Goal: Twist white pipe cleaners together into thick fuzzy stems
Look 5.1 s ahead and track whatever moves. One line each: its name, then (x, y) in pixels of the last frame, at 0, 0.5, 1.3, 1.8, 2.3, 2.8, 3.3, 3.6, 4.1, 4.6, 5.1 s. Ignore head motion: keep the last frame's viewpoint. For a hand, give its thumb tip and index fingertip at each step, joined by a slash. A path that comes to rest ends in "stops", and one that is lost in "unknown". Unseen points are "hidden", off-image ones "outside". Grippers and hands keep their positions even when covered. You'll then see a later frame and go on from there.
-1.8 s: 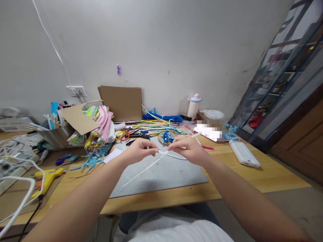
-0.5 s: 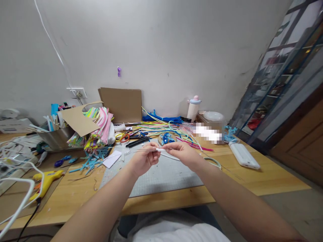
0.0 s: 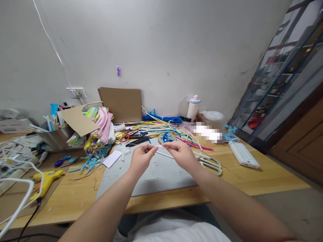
thick white fuzzy stem with wire core: (161, 146) (161, 149) (163, 154) (162, 154) (163, 154) (164, 139) (167, 145) (167, 144) (161, 158) (163, 167) (164, 167)
left hand: (159, 147)/(158, 150) (159, 154)/(160, 152) (157, 156)/(160, 153) (157, 159)/(160, 157) (163, 160)/(161, 164) (160, 157)/(159, 159) (163, 165)/(164, 167) (163, 159)/(166, 165) (151, 162)/(151, 163) (154, 170)/(158, 170) (158, 172)/(161, 163)
right hand: (165, 147)/(161, 146) (169, 151)/(163, 148) (168, 157)/(163, 157) (168, 157)/(163, 157) (168, 150)/(164, 154) (173, 135)/(171, 132) (165, 142)/(164, 147) (165, 143)/(164, 148) (168, 158)/(164, 160) (166, 167)/(165, 172) (166, 166)/(166, 171)

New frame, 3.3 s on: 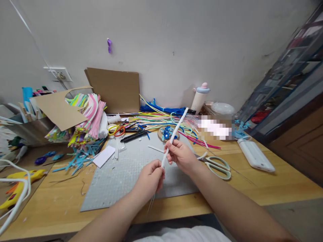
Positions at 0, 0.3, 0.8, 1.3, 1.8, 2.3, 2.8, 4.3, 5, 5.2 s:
thick white fuzzy stem with wire core: (170, 146) (170, 145) (162, 164) (164, 174) (165, 174) (166, 172) (165, 174) (166, 152) (160, 149) (160, 148)
left hand: (164, 170)/(164, 173) (164, 163)/(167, 170) (148, 169)/(149, 168) (153, 179)/(158, 177) (157, 180)/(161, 169) (150, 174)/(154, 173) (154, 174)/(152, 178) (160, 169)/(163, 171) (153, 159)/(161, 164) (156, 161)/(155, 168)
right hand: (168, 143)/(166, 148) (168, 144)/(166, 148) (171, 165)/(166, 165) (168, 174)/(167, 180) (168, 174)/(167, 179) (170, 173)/(169, 180) (173, 175)/(169, 178) (173, 141)/(169, 146) (166, 138)/(161, 140) (166, 138)/(161, 142)

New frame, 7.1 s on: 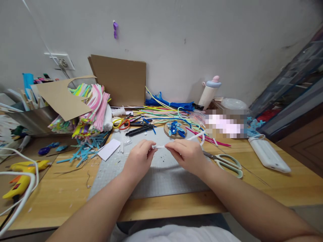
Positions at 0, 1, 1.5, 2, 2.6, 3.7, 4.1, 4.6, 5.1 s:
thick white fuzzy stem with wire core: (163, 147) (162, 152) (163, 153) (164, 155) (172, 137) (178, 156) (177, 155) (189, 141) (188, 140)
thin white pipe cleaner: (186, 140) (193, 143) (195, 147) (198, 146) (165, 107) (199, 121) (189, 113) (207, 172) (214, 182)
left hand: (154, 149)/(156, 146) (159, 152)/(160, 155) (161, 154)/(163, 155) (156, 156)/(160, 159) (153, 146)/(154, 148) (161, 163)/(168, 163) (158, 157)/(165, 159) (165, 159)/(162, 164) (170, 160)/(165, 164)
right hand: (170, 149)/(166, 148) (164, 153)/(162, 153) (165, 154)/(163, 154) (168, 152)/(167, 154) (174, 165)/(163, 159) (176, 148)/(171, 152) (178, 140)/(171, 145) (166, 161)/(162, 153) (168, 156)/(167, 160)

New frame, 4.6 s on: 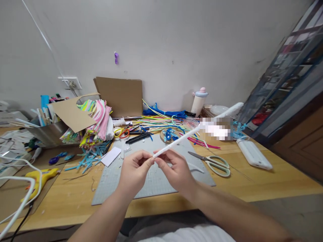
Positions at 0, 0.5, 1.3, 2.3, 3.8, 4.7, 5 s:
thick white fuzzy stem with wire core: (174, 143) (174, 143) (169, 166) (166, 137) (172, 172) (189, 180) (176, 162)
thin white pipe cleaner: (191, 168) (196, 176) (166, 132) (189, 169) (158, 166) (162, 157) (126, 153)
left hand: (156, 158)/(154, 163) (160, 159)/(157, 164) (156, 170)/(160, 173) (147, 154)/(149, 156) (153, 168)/(157, 165) (163, 161)/(164, 163) (160, 167)/(163, 167)
right hand: (157, 160)/(154, 154) (158, 156)/(158, 160) (162, 161)/(160, 167) (157, 163)/(151, 162) (163, 171)/(163, 176) (169, 154)/(168, 159) (167, 158)/(171, 165)

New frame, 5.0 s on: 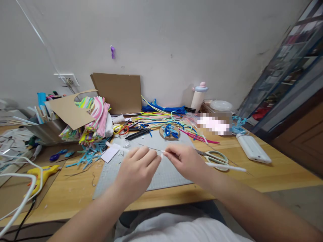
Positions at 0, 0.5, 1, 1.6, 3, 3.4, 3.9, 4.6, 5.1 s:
thick white fuzzy stem with wire core: (174, 157) (176, 168) (181, 145) (180, 165) (181, 149) (180, 164) (183, 152) (182, 149) (180, 166)
thin white pipe cleaner: (124, 149) (161, 157) (136, 152) (162, 160) (168, 161) (158, 155) (174, 169) (171, 166) (161, 158)
left hand: (158, 162)/(160, 162) (163, 149)/(162, 156) (169, 158)/(169, 162) (162, 152)/(162, 158) (166, 166)/(167, 167) (154, 150)/(155, 153) (173, 180)/(173, 181) (170, 174)/(169, 178) (157, 152)/(157, 156)
right hand: (164, 153)/(168, 160) (166, 175)/(168, 181) (174, 144)/(173, 147) (171, 171)/(170, 176) (175, 150)/(171, 150) (173, 170)/(170, 172) (177, 154)/(173, 155) (179, 152)/(172, 149) (176, 169)/(170, 171)

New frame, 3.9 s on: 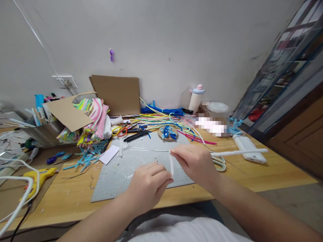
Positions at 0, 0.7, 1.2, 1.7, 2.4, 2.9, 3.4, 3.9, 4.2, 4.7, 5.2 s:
thick white fuzzy stem with wire core: (181, 153) (180, 150) (178, 167) (179, 159) (180, 158) (180, 152) (180, 153) (179, 150) (178, 162) (177, 158) (179, 153)
thin white pipe cleaner: (172, 169) (169, 166) (159, 159) (160, 160) (166, 165) (173, 167) (169, 163) (167, 157) (159, 159) (159, 156) (163, 154)
left hand: (171, 180)/(172, 182) (168, 175)/(168, 179) (156, 153)/(156, 157) (156, 159)/(156, 163) (163, 168)/(162, 171) (173, 176)/(169, 180) (166, 169)/(167, 173) (165, 162)/(166, 166) (157, 151)/(156, 155) (157, 149)/(156, 153) (159, 152)/(159, 157)
right hand: (175, 154)/(172, 156) (177, 153)/(171, 150) (175, 170)/(168, 172) (177, 162)/(169, 163) (179, 161)/(169, 160) (181, 156)/(170, 151) (181, 155)/(170, 151) (180, 151)/(170, 148) (174, 163)/(167, 165) (174, 160)/(167, 162) (178, 154)/(169, 155)

